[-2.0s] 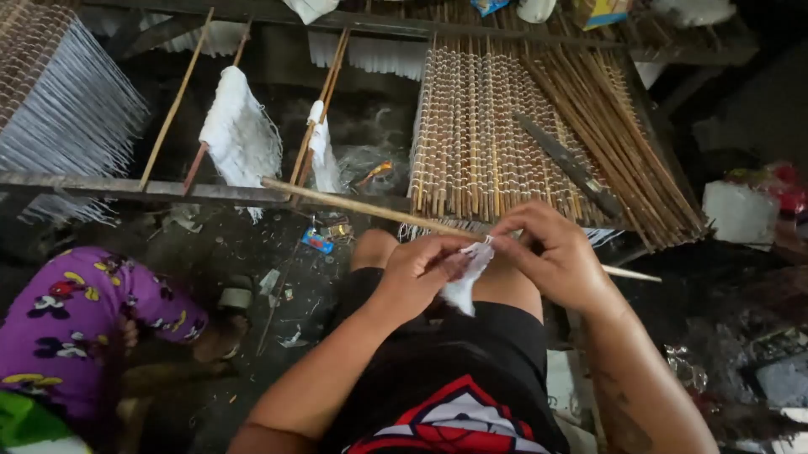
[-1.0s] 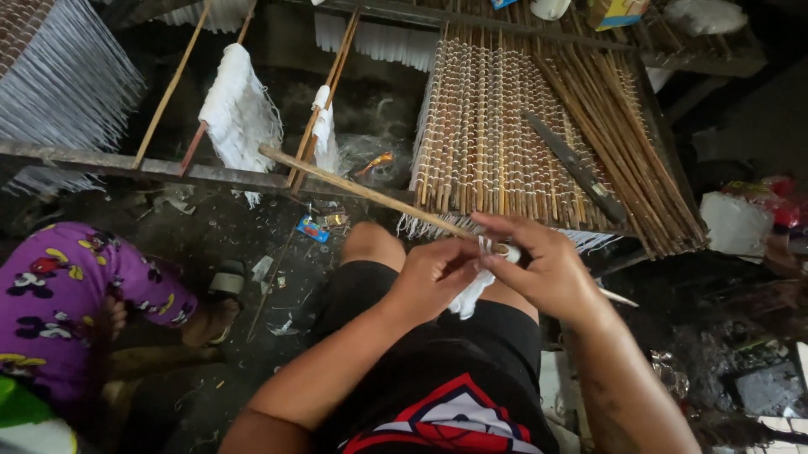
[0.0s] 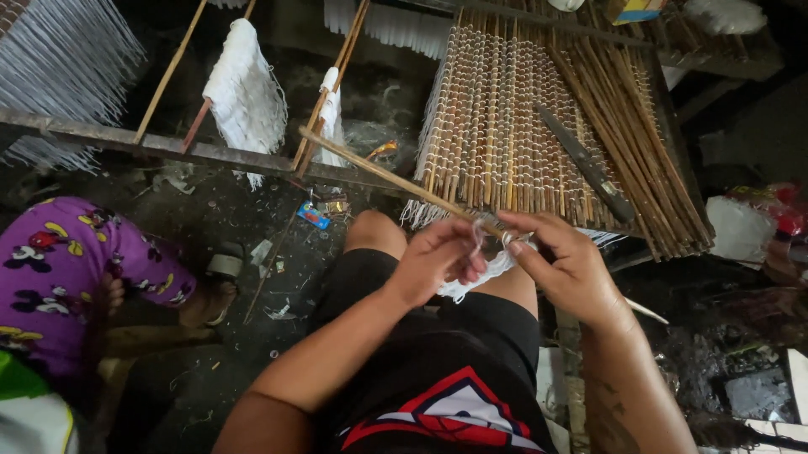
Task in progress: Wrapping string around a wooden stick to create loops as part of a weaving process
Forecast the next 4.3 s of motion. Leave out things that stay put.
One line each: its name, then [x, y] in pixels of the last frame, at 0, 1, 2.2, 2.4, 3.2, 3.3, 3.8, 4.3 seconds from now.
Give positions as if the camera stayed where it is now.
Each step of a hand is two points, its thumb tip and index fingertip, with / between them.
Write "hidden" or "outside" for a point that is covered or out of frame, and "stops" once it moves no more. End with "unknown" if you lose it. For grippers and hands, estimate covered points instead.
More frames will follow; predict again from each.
long wooden stick: [484, 224] [489, 234] [482, 223] [480, 222] [505, 231] [512, 230] [525, 204] [568, 159]
bundle of white strings: [486, 271] [487, 273] [491, 275] [490, 275] [500, 274] [502, 275] [501, 264] [570, 231]
left hand: [470, 240]/[476, 234] [459, 224]/[472, 222] [495, 252]/[500, 263] [490, 250]/[490, 262] [465, 235]/[469, 230] [464, 224]/[466, 223] [436, 223]/[428, 251] [405, 218]/[416, 213]
right hand: [511, 245]/[501, 213] [510, 251]/[495, 227] [504, 259]/[503, 211] [493, 258]/[494, 210] [521, 242]/[504, 215] [529, 244]/[506, 221] [550, 226]/[533, 199] [610, 190]/[604, 160]

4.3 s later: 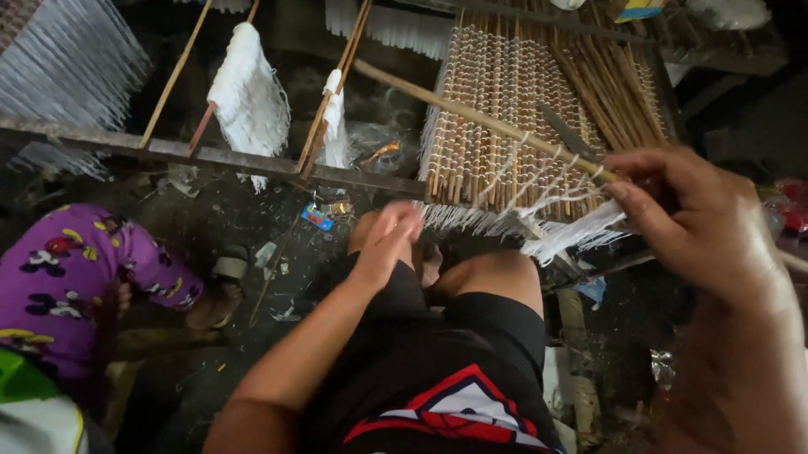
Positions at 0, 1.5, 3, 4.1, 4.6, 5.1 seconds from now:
long wooden stick: [574, 160] [530, 220] [511, 204] [493, 202] [495, 195] [497, 185]
bundle of white strings: [577, 232] [517, 266] [520, 259] [517, 254] [523, 252] [538, 240]
left hand: [411, 220]/[421, 215] [389, 169]/[391, 174] [453, 181]/[484, 177] [491, 204]/[512, 191] [518, 231]/[522, 237] [537, 252]/[534, 243]
right hand: [618, 190]/[611, 160] [549, 236]/[548, 215] [565, 226]/[544, 205] [564, 239]/[544, 195] [567, 235]/[549, 179] [574, 235]/[554, 178]

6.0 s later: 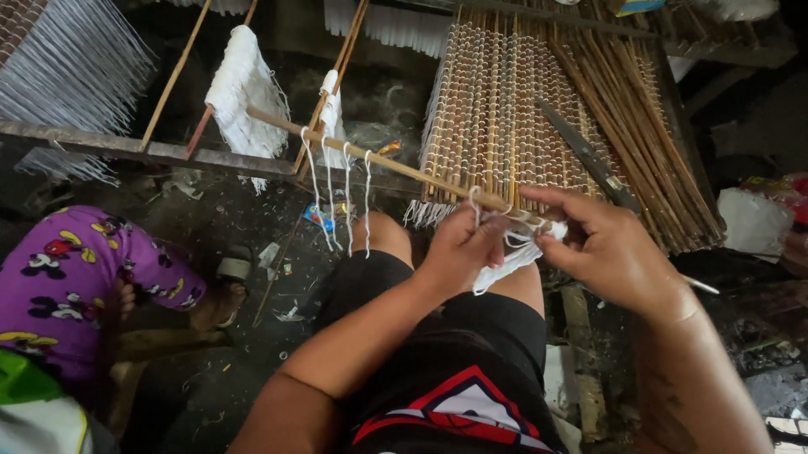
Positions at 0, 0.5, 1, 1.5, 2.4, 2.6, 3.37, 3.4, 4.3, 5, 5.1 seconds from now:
long wooden stick: [484, 199] [494, 200] [486, 195] [460, 195] [492, 201] [513, 200] [522, 174] [522, 179] [447, 190] [446, 183] [445, 183]
bundle of white strings: [516, 257] [518, 260] [504, 259] [488, 265] [498, 257] [504, 257] [534, 235] [531, 237] [505, 265] stops
left hand: [502, 221]/[511, 224] [497, 225]/[503, 196] [480, 217]/[483, 199] [444, 197]/[441, 209] [393, 173]/[390, 183] [408, 183]/[404, 194] [496, 228]/[504, 210] [510, 220]/[520, 196] [500, 228]/[516, 217] [508, 233]/[503, 256] [506, 230]/[499, 259]
right hand: [543, 245]/[522, 189] [552, 233]/[536, 208] [553, 234]/[547, 206] [531, 235]/[514, 208] [543, 235]/[538, 210] [556, 223]/[552, 203] [581, 202]/[559, 180] [578, 208]/[554, 182] [562, 236]/[540, 216] [556, 234]/[534, 210] [551, 235]/[534, 209]

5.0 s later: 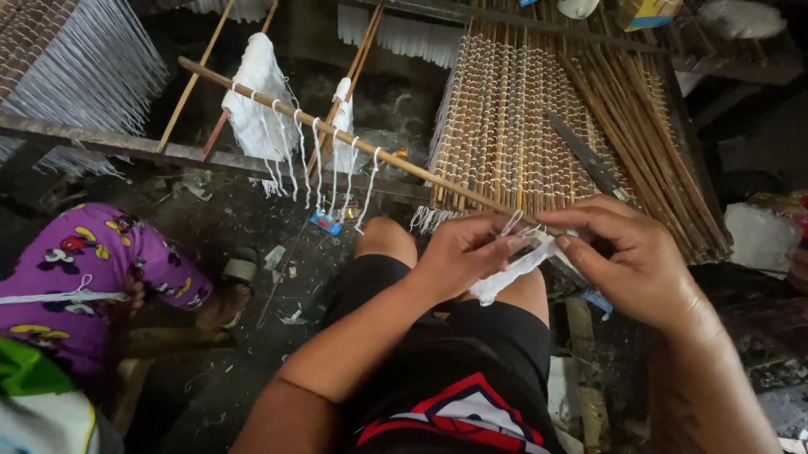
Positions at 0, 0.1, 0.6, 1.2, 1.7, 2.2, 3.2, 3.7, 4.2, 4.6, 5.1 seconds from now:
long wooden stick: [457, 189] [456, 188] [458, 186] [462, 189] [465, 188] [464, 191] [454, 195] [454, 190] [412, 187] [397, 179] [430, 192]
bundle of white strings: [518, 267] [518, 269] [523, 266] [517, 267] [516, 270] [518, 267] [506, 267] [510, 267] [491, 272] [485, 269] [486, 267]
left hand: [517, 240]/[511, 262] [515, 236]/[507, 265] [505, 233]/[507, 220] [492, 221]/[511, 222] [507, 241]/[515, 229] [501, 237]/[515, 230] [475, 213]/[490, 194] [473, 220]/[488, 226] [460, 209]/[458, 226] [456, 214]/[456, 233] [409, 191]/[402, 204]
right hand: [564, 242]/[543, 217] [560, 242]/[543, 216] [569, 241]/[564, 224] [567, 237]/[561, 217] [565, 239]/[560, 219] [565, 238]/[558, 217] [550, 238]/[548, 228] [550, 239]/[554, 236] [534, 246]/[522, 218] [522, 240]/[503, 217] [525, 241]/[511, 216]

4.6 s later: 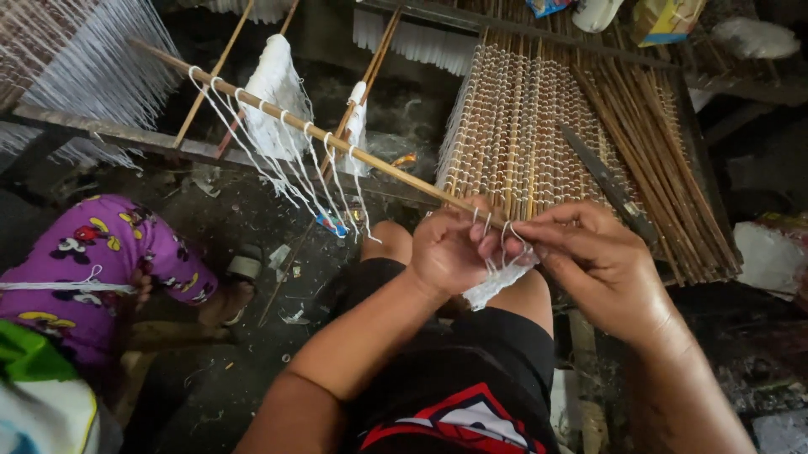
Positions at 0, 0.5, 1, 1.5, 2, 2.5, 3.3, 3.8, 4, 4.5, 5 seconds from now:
long wooden stick: [417, 184] [448, 198] [470, 202] [488, 202] [499, 176] [453, 204] [438, 182] [435, 183] [438, 184] [421, 183] [428, 184]
bundle of white strings: [501, 277] [501, 276] [515, 271] [516, 282] [531, 244] [498, 274] [496, 268] [505, 263] [495, 276] [516, 249] [519, 270]
left hand: [474, 222]/[473, 240] [427, 197]/[420, 209] [401, 190]/[402, 196] [409, 199]/[406, 212] [397, 253]/[400, 260] [477, 213]/[499, 212] [490, 222]/[500, 222] [497, 229]/[496, 214] [513, 254]/[530, 249] [523, 258]/[500, 267] [528, 263]/[527, 239]
right hand: [540, 251]/[522, 226] [542, 251]/[530, 226] [556, 247]/[551, 227] [574, 245]/[566, 227] [583, 210]/[576, 189] [545, 242]/[537, 228] [550, 241]/[545, 219] [545, 243]/[541, 215] [550, 244]/[536, 207] [548, 247]/[534, 215] [562, 249]/[542, 214]

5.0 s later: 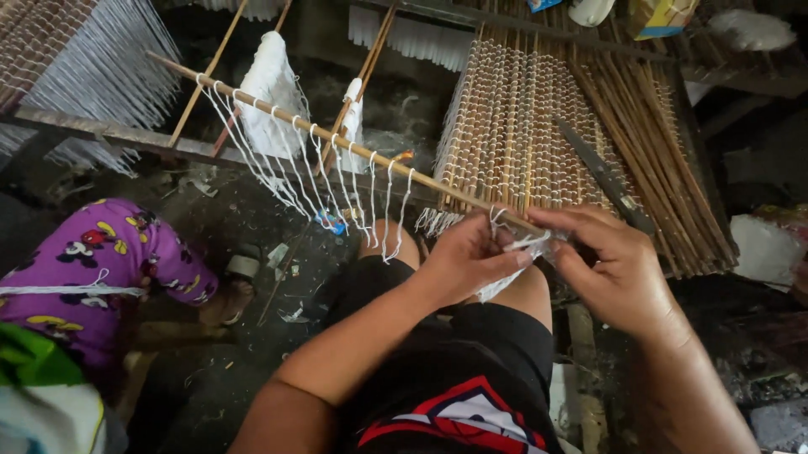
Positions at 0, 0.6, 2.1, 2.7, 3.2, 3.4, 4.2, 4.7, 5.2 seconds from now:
long wooden stick: [423, 180] [403, 176] [431, 168] [432, 169] [433, 153] [441, 143] [430, 164] [388, 157] [399, 162]
left hand: [524, 258]/[522, 234] [508, 228]/[530, 237] [494, 238]/[500, 235] [497, 232]/[501, 235] [484, 252]/[490, 260] [457, 283]/[460, 285] [501, 215]/[517, 213] [471, 203]/[469, 222] [471, 204]/[466, 220]
right hand: [557, 244]/[537, 209] [537, 250]/[527, 205] [562, 241]/[550, 220] [562, 241]/[560, 222] [570, 232]/[568, 216] [582, 220]/[581, 203] [568, 231]/[568, 223] [542, 236]/[529, 211] [543, 235]/[525, 215]

